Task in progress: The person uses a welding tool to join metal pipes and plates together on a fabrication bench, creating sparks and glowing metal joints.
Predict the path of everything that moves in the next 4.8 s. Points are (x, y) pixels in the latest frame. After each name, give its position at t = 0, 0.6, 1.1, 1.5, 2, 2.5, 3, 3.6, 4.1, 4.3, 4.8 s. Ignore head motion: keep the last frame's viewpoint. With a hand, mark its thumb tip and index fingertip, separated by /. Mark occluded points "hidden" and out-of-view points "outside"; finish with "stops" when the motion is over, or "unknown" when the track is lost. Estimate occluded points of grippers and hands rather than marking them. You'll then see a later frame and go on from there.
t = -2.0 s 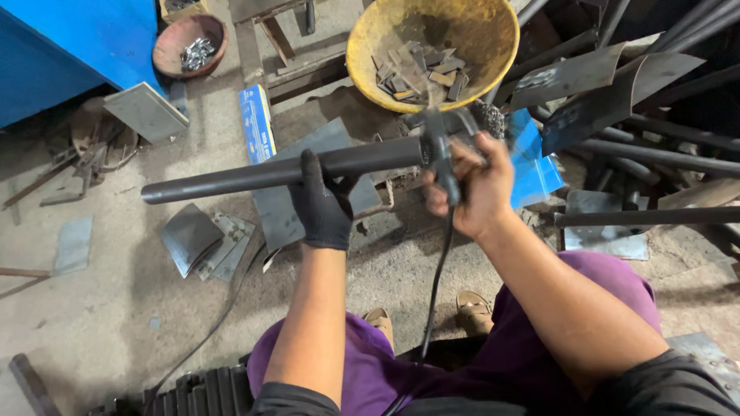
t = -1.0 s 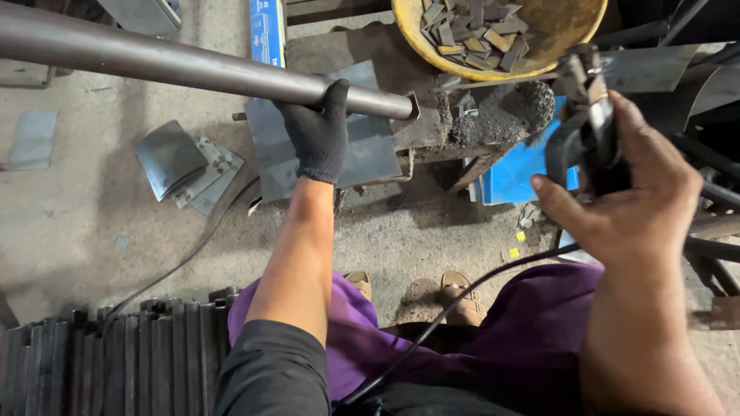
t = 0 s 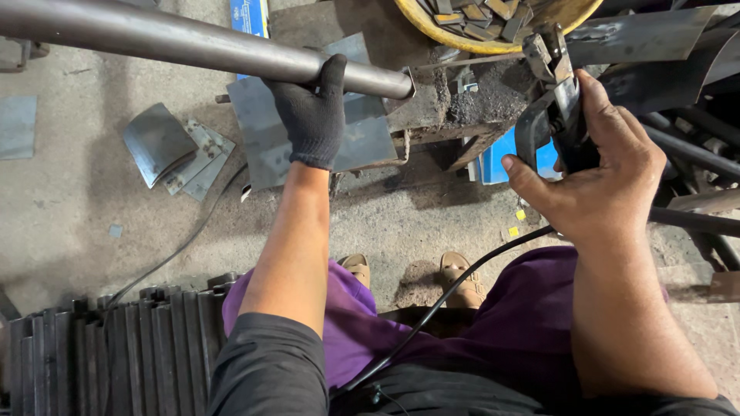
dark steel pipe: (220, 50) (224, 50) (223, 47) (227, 44) (229, 41) (227, 37) (225, 31) (236, 37) (232, 32) (233, 30) (243, 34)
welding electrode holder with cable: (560, 106) (549, 112) (544, 113) (541, 114) (534, 114) (529, 114) (532, 111) (536, 114) (534, 112) (545, 105) (532, 111)
left hand: (340, 61)/(286, 51) (341, 61)/(283, 50) (342, 58)/(286, 45) (343, 56)/(288, 43) (344, 53)/(282, 41) (342, 48)/(284, 33) (338, 44)/(275, 25) (344, 49)/(297, 35) (339, 44)/(271, 26) (341, 42)/(294, 27) (352, 51)/(310, 31)
right hand: (512, 157)/(581, 82) (507, 159)/(572, 78) (499, 164)/(562, 83) (493, 161)/(559, 82) (494, 167)/(556, 84) (491, 170)/(551, 90) (490, 168)/(554, 86) (497, 166)/(556, 85) (497, 169)/(554, 79) (501, 167)/(533, 113) (495, 159)/(551, 76)

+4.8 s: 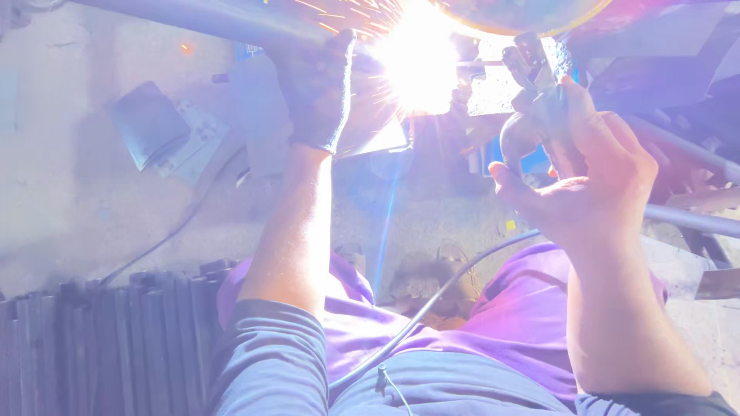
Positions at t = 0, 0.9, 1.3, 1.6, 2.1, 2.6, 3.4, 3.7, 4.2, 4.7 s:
dark steel pipe: (237, 20) (239, 23) (282, 18) (299, 17) (304, 14) (305, 15) (303, 14) (293, 14) (218, 35) outside
square steel plate: (317, 102) (317, 102) (317, 102) (317, 102) (317, 102) (317, 102) (317, 102) (317, 102) (300, 103) outside
welding electrode holder with cable: (541, 110) (610, 120) (484, 201) (454, 201) (448, 193) (449, 194) (453, 195) (490, 198) (596, 158) (534, 167)
left hand: (350, 43)/(307, 21) (338, 32)/(303, 22) (354, 29)/(318, 22) (357, 25)/(322, 18) (359, 24)/(323, 9) (365, 24)/(325, 8) (363, 22)/(322, 9) (359, 22)/(326, 9) (326, 11)/(306, 19) (437, 68)/(427, 17)
right hand: (500, 157)/(564, 75) (547, 151)/(617, 98) (455, 223)/(488, 165) (433, 226)/(456, 172) (429, 217)/(448, 164) (430, 218)/(451, 166) (433, 218)/(453, 165) (459, 212)/(480, 178) (562, 171)/(615, 128) (502, 182)/(547, 134)

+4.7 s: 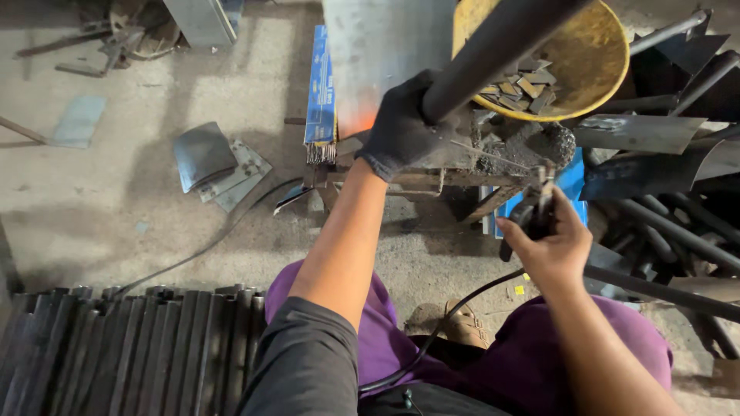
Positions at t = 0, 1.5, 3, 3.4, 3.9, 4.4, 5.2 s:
dark steel pipe: (480, 60) (272, 94) (269, 95) (264, 75) (337, 73) (476, 166) (428, 264)
square steel plate: (387, 58) (427, 86) (424, 95) (428, 70) (507, 99) (473, 243) (417, 239)
welding electrode holder with cable: (530, 210) (485, 198) (491, 195) (696, 249) (643, 307) (642, 308) hidden
left hand: (454, 121)/(450, 85) (376, 110)/(354, 99) (374, 112)/(351, 104) (328, 85)/(289, 72) (398, 95)/(374, 80) (471, 196)/(474, 180) (430, 264)/(432, 270)
right hand: (502, 219)/(541, 185) (458, 215)/(494, 171) (465, 211)/(500, 168) (725, 230)/(706, 226) (636, 301)/(602, 296) (675, 265)/(675, 274) (518, 242)/(520, 235)

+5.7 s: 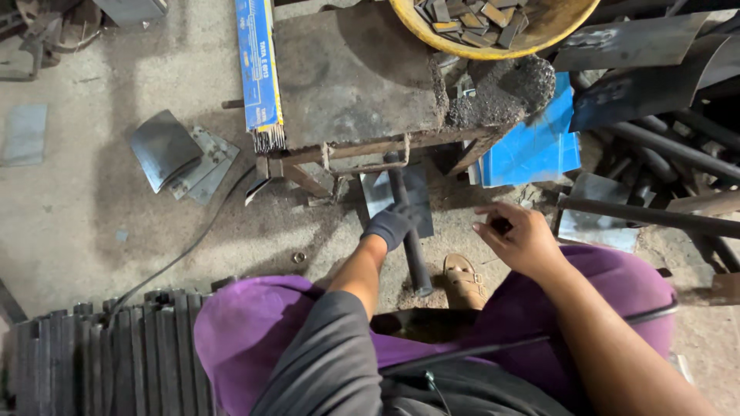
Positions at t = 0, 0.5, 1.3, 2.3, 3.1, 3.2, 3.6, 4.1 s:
dark steel pipe: (408, 231) (407, 217) (408, 214) (407, 204) (410, 208) (409, 209) (412, 212) (409, 203)
left hand: (409, 223)/(420, 217) (441, 258)/(408, 252) (441, 252)/(412, 249) (430, 228)/(412, 223) (420, 311)/(445, 263) (419, 313)/(442, 263) (419, 317)/(451, 262) (426, 289)/(437, 243)
right hand: (477, 228)/(481, 212) (482, 214)/(485, 200) (479, 208)/(483, 196) (490, 207)/(496, 199) (493, 205)/(497, 193) stops

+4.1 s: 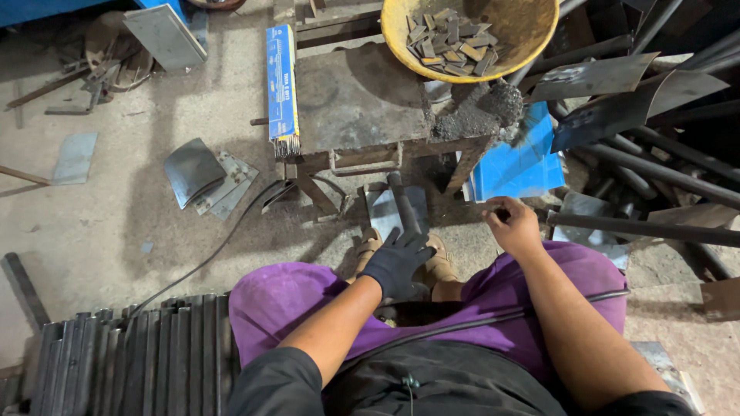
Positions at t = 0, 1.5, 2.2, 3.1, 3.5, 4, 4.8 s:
left hand: (424, 292)/(433, 249) (436, 312)/(451, 261) (425, 313)/(416, 271) (430, 308)/(432, 265) (429, 319)/(436, 264) (363, 218)/(352, 215) (418, 239)/(412, 238)
right hand: (486, 216)/(491, 205) (489, 214)/(494, 205) (486, 217)/(492, 206) (494, 215)/(500, 206) (493, 214)/(499, 204) (506, 204)/(514, 195) (500, 210)/(508, 198)

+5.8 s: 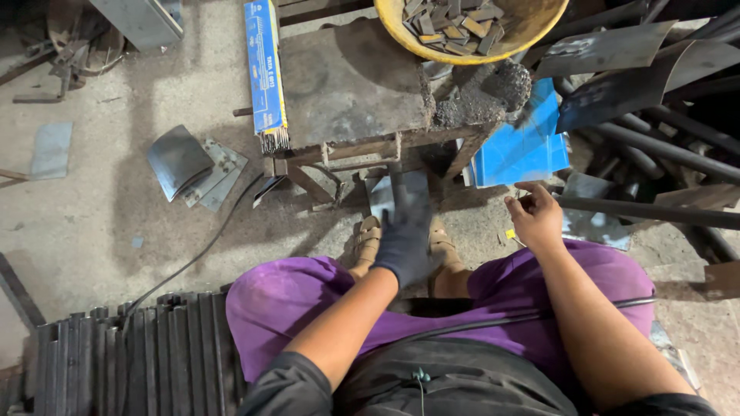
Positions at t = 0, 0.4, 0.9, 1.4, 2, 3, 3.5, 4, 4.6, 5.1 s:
dark steel pipe: (405, 208) (404, 208) (408, 207) (410, 208) (415, 206) (331, 146) (343, 83) (340, 55) (356, 33) (356, 33)
square steel plate: (397, 202) (397, 204) (400, 207) (399, 205) (405, 209) (467, 336) (358, 201) (355, 176) (354, 137) (354, 137)
left hand: (433, 248)/(431, 208) (438, 312)/(456, 265) (429, 314)/(453, 256) (422, 271)/(420, 203) (422, 238)/(431, 221) (343, 75)/(313, 26) (359, 89)/(381, 38) (368, 65)/outside (362, 153)/(359, 152) (379, 150)/(376, 141)
right hand: (509, 200)/(518, 187) (511, 199)/(521, 188) (513, 197)/(523, 186) (518, 196)/(527, 184) (556, 194)/(565, 177) (571, 180)/(583, 165) (557, 174)/(570, 160) (543, 178)/(551, 164) (525, 127)/(524, 118) (494, 29)/(501, 21)

